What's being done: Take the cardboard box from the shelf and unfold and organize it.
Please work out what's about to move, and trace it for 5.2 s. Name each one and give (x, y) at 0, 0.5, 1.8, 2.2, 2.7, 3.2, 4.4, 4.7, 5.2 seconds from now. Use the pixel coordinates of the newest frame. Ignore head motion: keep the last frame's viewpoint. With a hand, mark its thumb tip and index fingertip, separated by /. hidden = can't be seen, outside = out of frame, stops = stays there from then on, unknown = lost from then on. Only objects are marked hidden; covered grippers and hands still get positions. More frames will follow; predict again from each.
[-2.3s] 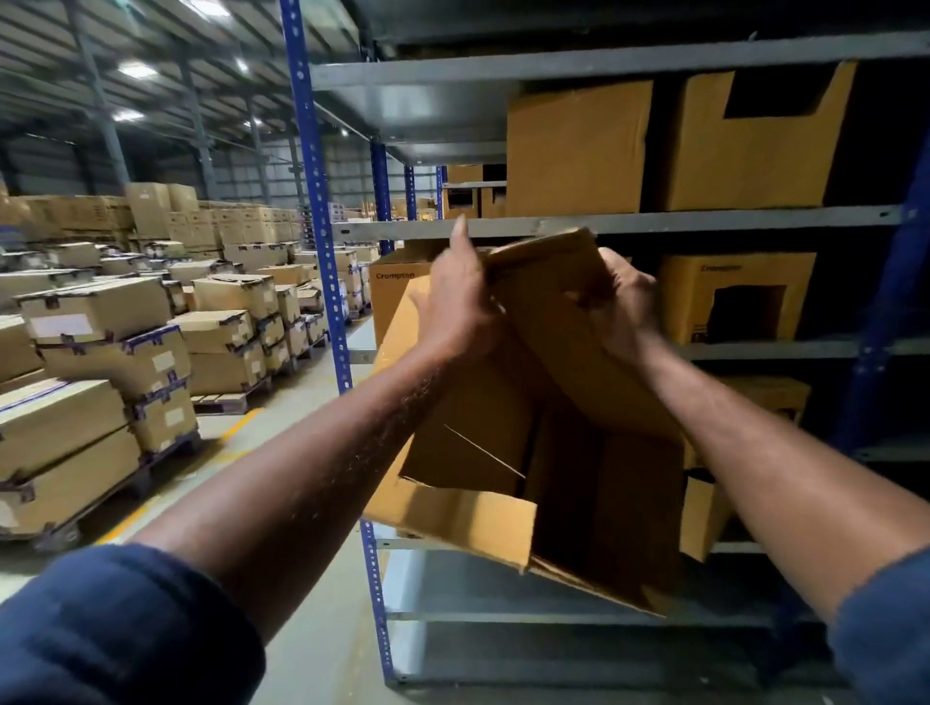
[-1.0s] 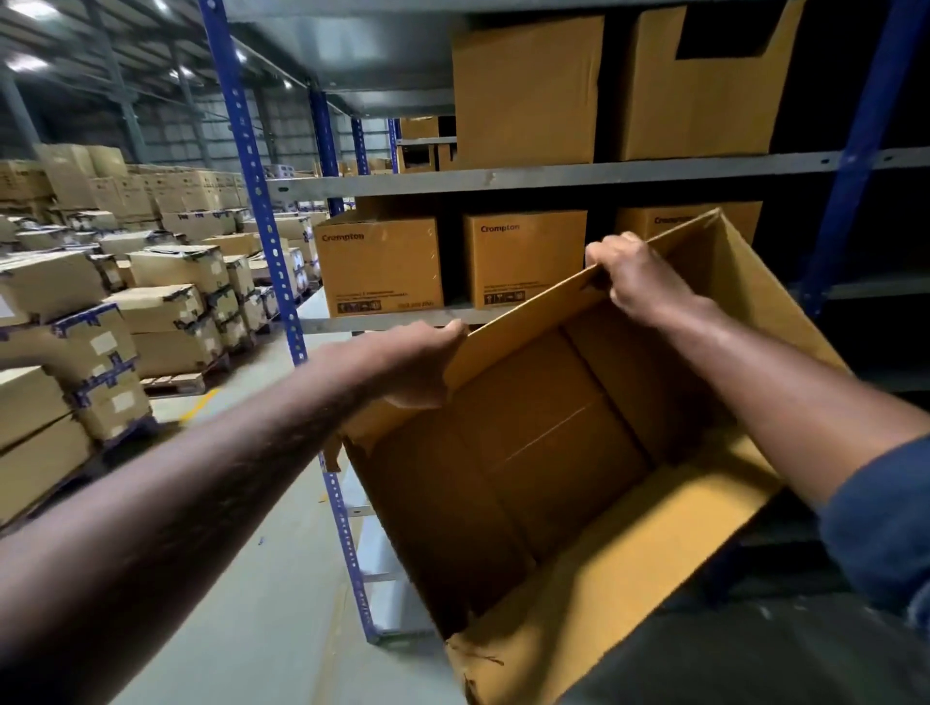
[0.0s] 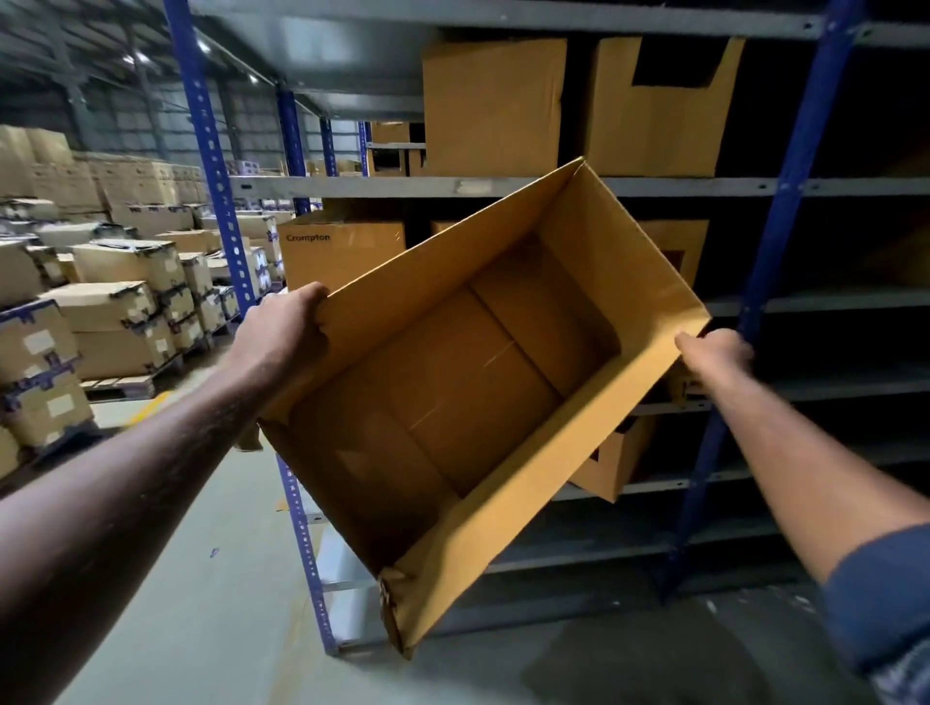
open cardboard box with wide cutout and torn strip: (472, 392) (436, 366) (398, 336) (384, 255) (357, 224) (302, 154) (336, 107) (344, 115) (354, 89)
left hand: (307, 328)/(327, 281) (324, 367)/(317, 341) (219, 370)/(222, 346) (164, 265)/(166, 211) (149, 234)/(135, 161) (91, 122)/(90, 84) (271, 75)/outside (292, 131)/(182, 1) (287, 80)/outside
right hand: (680, 344)/(691, 349) (530, 409)/(544, 384) (514, 247)/(504, 258) (490, 251)/(535, 256) (449, 290)/(463, 308) (394, 171)/(415, 200) (383, 137)/(455, 39) (401, 153)/(418, 79) (416, 54)/(430, 56)

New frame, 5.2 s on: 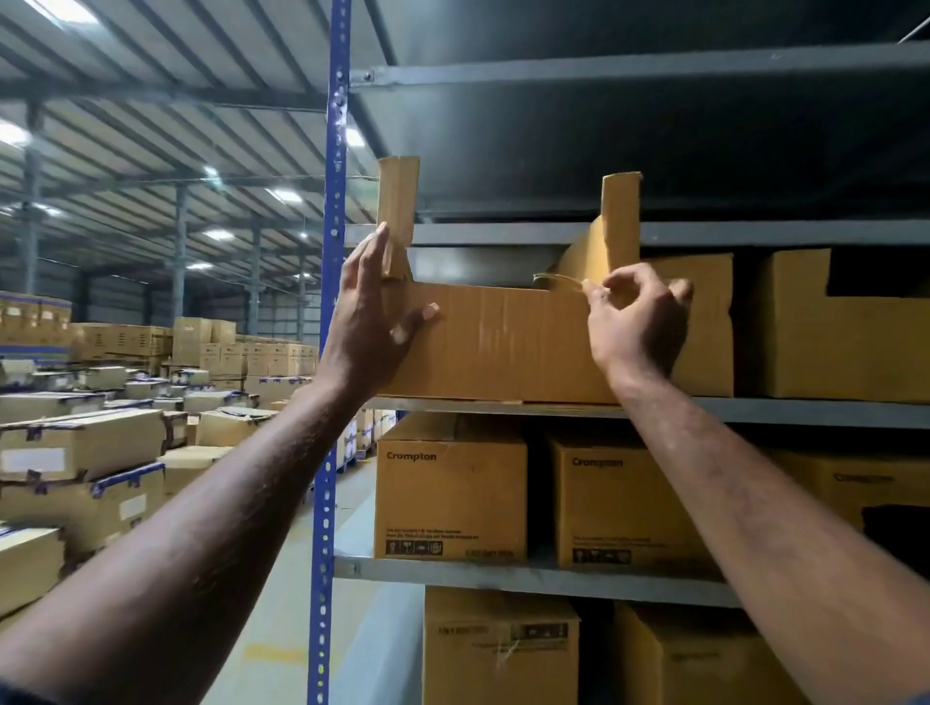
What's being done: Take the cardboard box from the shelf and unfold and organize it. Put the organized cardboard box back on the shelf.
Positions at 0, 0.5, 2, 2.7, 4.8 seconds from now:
open cardboard box with wide cutout and torn strip: (501, 313) (462, 326) (468, 322) stops
open cardboard box with stapled edge: (695, 327) (695, 327) (695, 327) (715, 331) hidden
left hand: (432, 308)/(377, 228) (405, 319)/(371, 269) (590, 382)/(589, 350) (599, 369)/(563, 356) unknown
right hand: (593, 277)/(609, 279) (506, 323)/(533, 309) (681, 385)/(693, 348) (702, 374)/(721, 368) unknown

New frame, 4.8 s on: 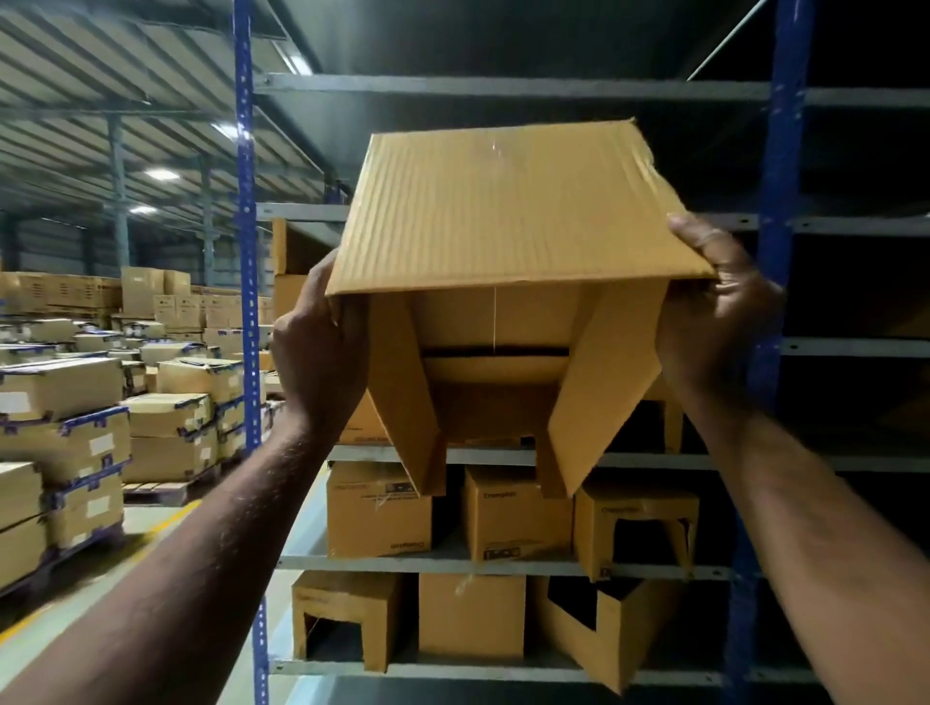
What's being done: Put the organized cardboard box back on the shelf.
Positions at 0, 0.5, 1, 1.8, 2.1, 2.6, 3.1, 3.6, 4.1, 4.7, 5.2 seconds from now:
open cardboard box with stapled edge: (509, 291) (520, 476) (547, 482) (562, 501) (565, 489) (527, 444) (584, 496) (572, 481) (566, 420) (544, 450) (527, 344)
left hand: (350, 274)/(335, 255) (390, 493)/(388, 488) (406, 489)/(407, 472) (450, 562)/(443, 529) (441, 545)/(437, 520) (393, 425)/(381, 399) (531, 424)/(464, 369) (412, 426)/(425, 443) (420, 345)/(426, 353) (467, 411)/(414, 385) (442, 295)/(393, 269)
right hand: (675, 244)/(681, 223) (695, 283)/(671, 269) (679, 380)/(694, 358) (671, 459)/(679, 450) (674, 437)/(692, 415) (673, 516)/(667, 494) (731, 446)/(716, 442) (728, 357)/(709, 390) (654, 442)/(658, 467) (679, 402)/(671, 410) (657, 313)/(667, 312)

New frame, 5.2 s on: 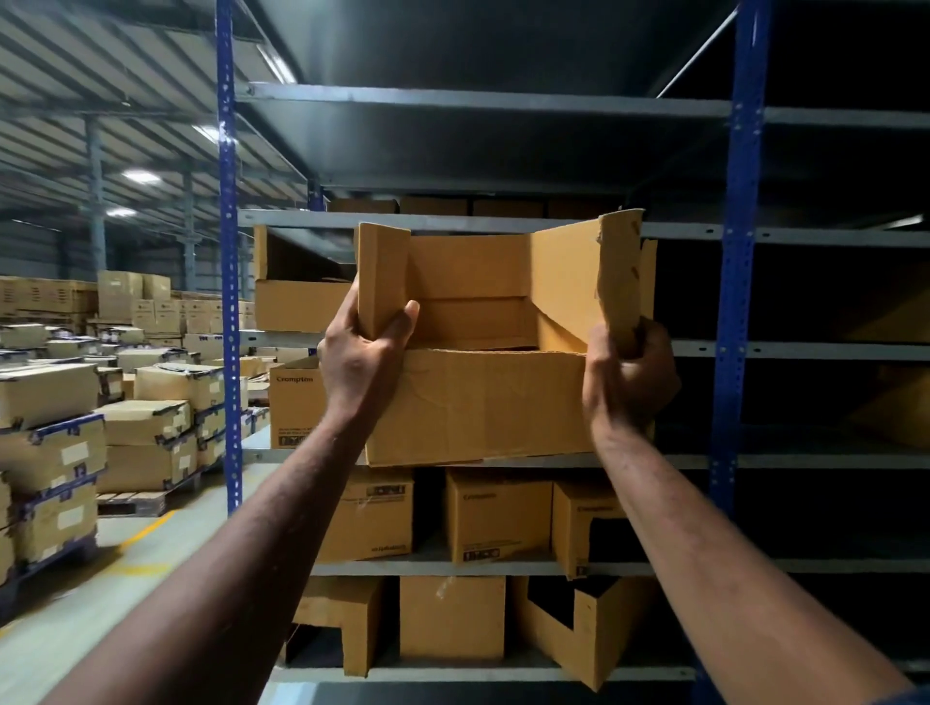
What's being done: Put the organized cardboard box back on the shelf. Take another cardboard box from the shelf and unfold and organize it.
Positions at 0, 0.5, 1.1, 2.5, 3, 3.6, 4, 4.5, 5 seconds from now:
open cardboard box with stapled edge: (494, 346) (497, 308) (482, 312) (452, 287) stops
open cardboard box with shallow notch: (648, 283) (648, 283) (648, 283) (648, 283) (648, 283) (648, 283) (648, 283) (677, 303) (709, 306)
left hand: (413, 300)/(368, 275) (408, 247)/(385, 231) (408, 264)/(382, 263) (415, 327)/(393, 307) (415, 335)/(390, 318) (413, 342)/(393, 327) (495, 322)/(488, 304) (559, 336)/(534, 322) (572, 340)/(543, 323)
right hand: (610, 317)/(622, 316) (600, 285)/(614, 287) (544, 315)/(585, 288) (481, 316)/(506, 316) (485, 321)/(509, 323) (502, 335)/(512, 328) (576, 331)/(581, 325) (641, 321)/(655, 313) (639, 325)/(652, 322)

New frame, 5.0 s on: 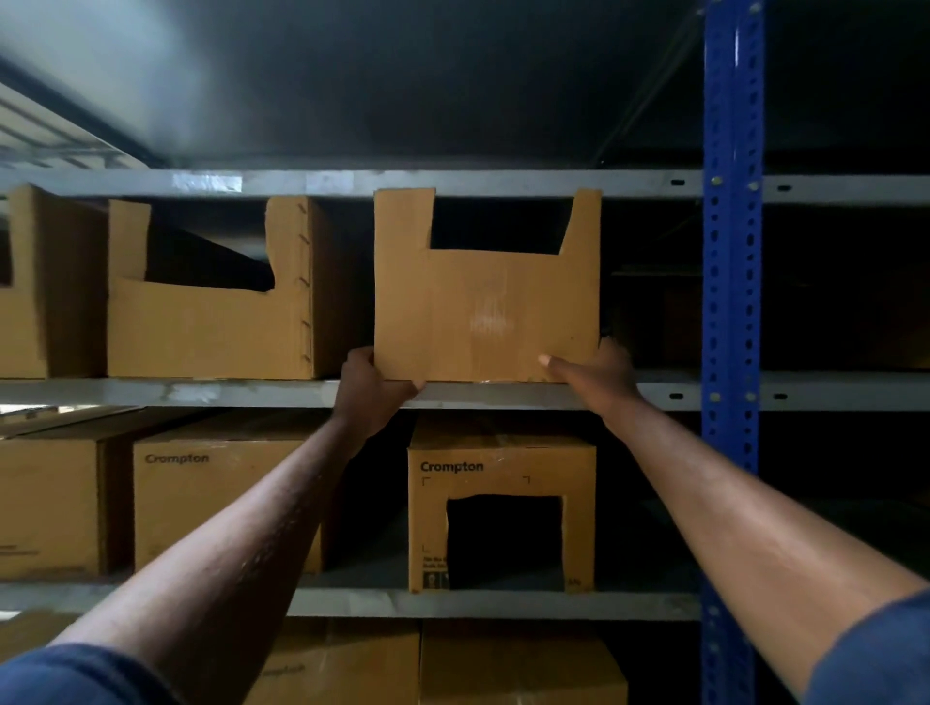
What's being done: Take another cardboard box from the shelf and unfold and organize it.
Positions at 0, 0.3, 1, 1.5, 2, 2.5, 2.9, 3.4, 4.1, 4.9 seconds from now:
open cardboard box with shallow notch: (487, 286) (495, 270) (474, 363) (565, 396) outside hidden hidden hidden outside outside
left hand: (419, 386)/(376, 355) (395, 331)/(367, 347) (55, 318)/(180, 426) outside/(160, 516) unknown
right hand: (538, 357)/(579, 349) (609, 299)/(631, 338) (879, 225)/(710, 399) unknown

